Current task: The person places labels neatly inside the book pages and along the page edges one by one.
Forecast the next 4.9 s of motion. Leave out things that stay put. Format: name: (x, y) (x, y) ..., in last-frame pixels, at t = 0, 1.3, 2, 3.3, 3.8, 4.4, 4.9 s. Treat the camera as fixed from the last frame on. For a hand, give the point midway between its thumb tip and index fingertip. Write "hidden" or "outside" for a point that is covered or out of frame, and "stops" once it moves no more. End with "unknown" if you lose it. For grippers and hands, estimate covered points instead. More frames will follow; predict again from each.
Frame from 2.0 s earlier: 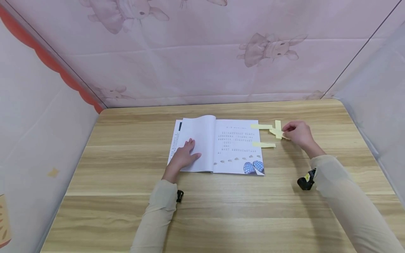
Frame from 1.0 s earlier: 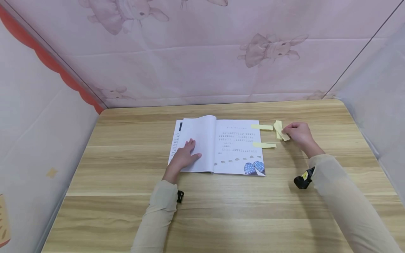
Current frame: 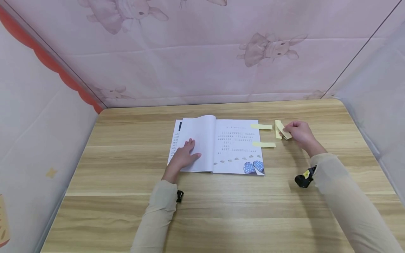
pale yellow sticky label strip: (284, 131) (284, 131) (272, 141) (265, 155) stops
right hand: (281, 129) (280, 129) (271, 140) (260, 152) stops

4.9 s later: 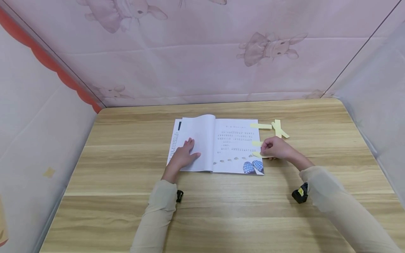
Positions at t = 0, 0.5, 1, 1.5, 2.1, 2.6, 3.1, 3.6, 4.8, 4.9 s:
right hand: (259, 153) (266, 147) (263, 138) (256, 148) (257, 152) (260, 151) (255, 157) (259, 158) (273, 143) (275, 140)

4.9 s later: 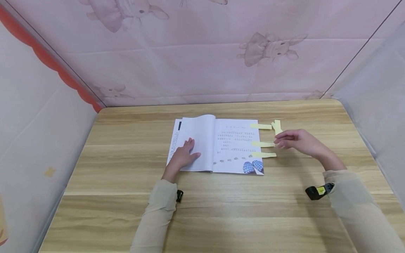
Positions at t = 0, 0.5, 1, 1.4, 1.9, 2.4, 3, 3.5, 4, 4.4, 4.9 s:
pale yellow sticky label strip: (278, 129) (278, 129) (278, 129) (278, 129) (280, 130) (280, 130) (282, 131) (281, 130) (275, 137) (271, 146) (268, 156)
right hand: (275, 140) (283, 131) (285, 128) (281, 127) (280, 129) (279, 131) (280, 130) (277, 129) (272, 135) (267, 144) (264, 154)

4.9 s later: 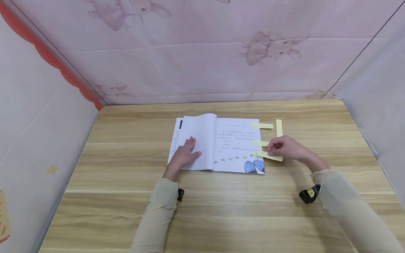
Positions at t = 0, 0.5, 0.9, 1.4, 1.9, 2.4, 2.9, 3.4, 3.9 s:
pale yellow sticky label strip: (270, 156) (268, 162) (266, 164) stops
right hand: (265, 153) (262, 160) (260, 162) (260, 162) (260, 162) (263, 161) (261, 162) (261, 161) (258, 159)

